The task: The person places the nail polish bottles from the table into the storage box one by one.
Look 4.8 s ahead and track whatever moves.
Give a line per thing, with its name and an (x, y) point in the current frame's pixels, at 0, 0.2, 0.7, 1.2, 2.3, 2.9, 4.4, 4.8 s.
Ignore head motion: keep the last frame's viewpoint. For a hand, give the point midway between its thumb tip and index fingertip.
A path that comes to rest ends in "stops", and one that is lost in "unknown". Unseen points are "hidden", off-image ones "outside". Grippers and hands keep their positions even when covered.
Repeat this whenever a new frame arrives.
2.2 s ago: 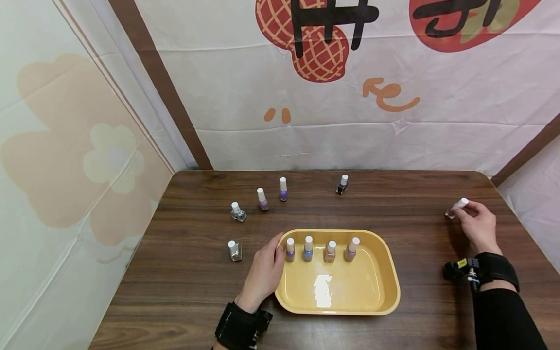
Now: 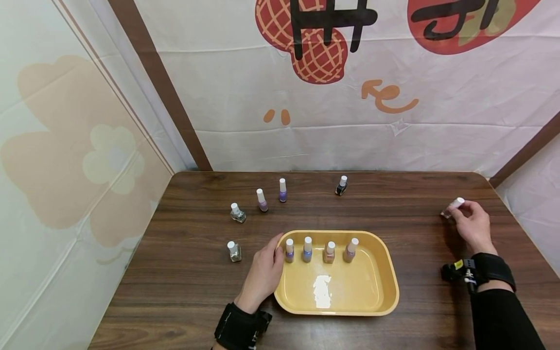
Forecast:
brownish-pink square nail polish bottle: (452, 208) (450, 207) (443, 202) (435, 200) (415, 199) (401, 204) (380, 226) (379, 231)
right hand: (437, 206) (435, 204) (431, 201) (424, 197) (402, 198) (388, 205) (367, 226) (365, 231)

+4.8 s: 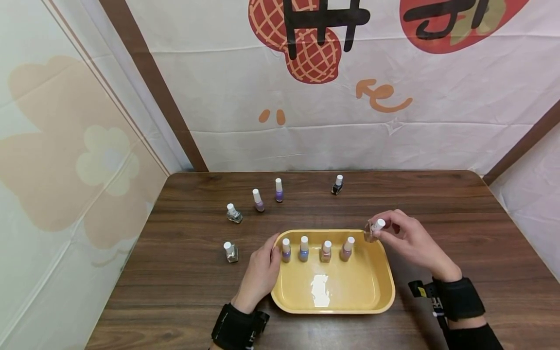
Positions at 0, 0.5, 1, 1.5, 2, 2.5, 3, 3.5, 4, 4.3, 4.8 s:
brownish-pink square nail polish bottle: (374, 229) (372, 235) (368, 244) (366, 249) (364, 250) stops
right hand: (361, 229) (359, 236) (356, 243) (353, 249) (353, 251) (353, 251) (353, 252) (352, 252) (356, 245) (362, 220) (355, 228)

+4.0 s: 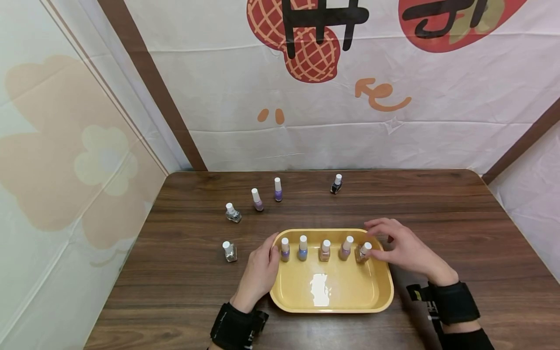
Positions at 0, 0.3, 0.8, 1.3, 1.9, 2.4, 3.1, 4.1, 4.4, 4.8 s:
left hand: (267, 238) (266, 238) (266, 239) (266, 239) (266, 239) (268, 216) (309, 184) (330, 180) stops
right hand: (355, 244) (361, 219) (354, 228) stops

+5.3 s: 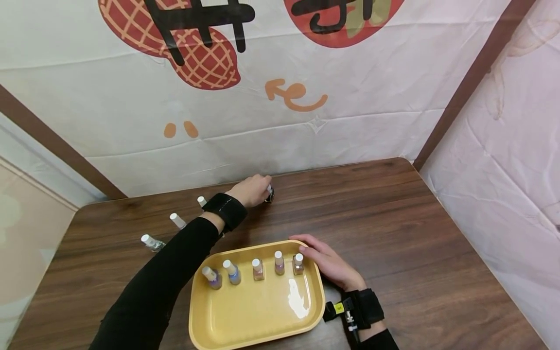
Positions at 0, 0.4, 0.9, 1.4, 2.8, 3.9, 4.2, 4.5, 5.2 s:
black nail polish bottle: (269, 193) (263, 191) (249, 191) (234, 191) (192, 217) (173, 268) (176, 287) (184, 300) (198, 313)
left hand: (256, 189) (249, 189) (235, 190) (221, 192) (177, 217) (156, 272) (161, 291) (170, 302) (182, 313)

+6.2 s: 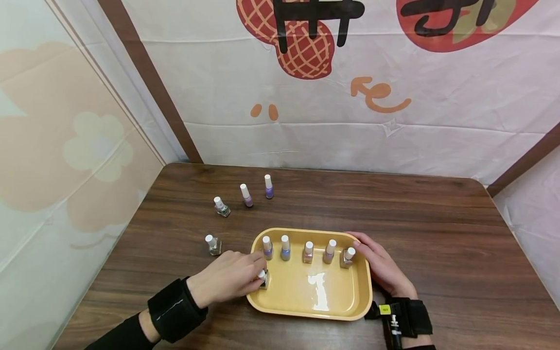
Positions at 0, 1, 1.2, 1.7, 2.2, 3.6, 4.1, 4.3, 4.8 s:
left hand: (248, 277) (250, 277) (251, 276) (252, 267) (234, 243) (204, 239) stops

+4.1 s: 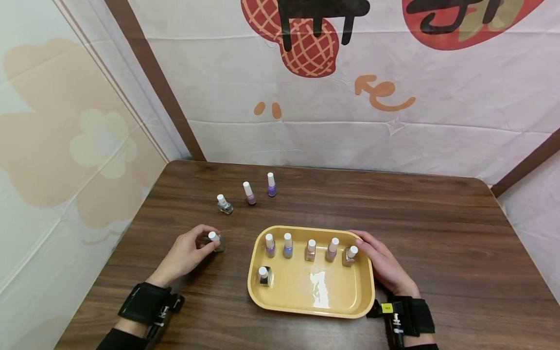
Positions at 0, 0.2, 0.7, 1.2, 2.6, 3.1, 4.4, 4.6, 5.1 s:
silver-gray square nail polish bottle: (216, 241) (216, 242) (216, 242) (216, 243) (224, 241) (231, 243) (259, 253) (264, 256) (275, 259)
left hand: (207, 237) (207, 238) (208, 238) (208, 239) (214, 237) (223, 240) (251, 252) (257, 254) (267, 259)

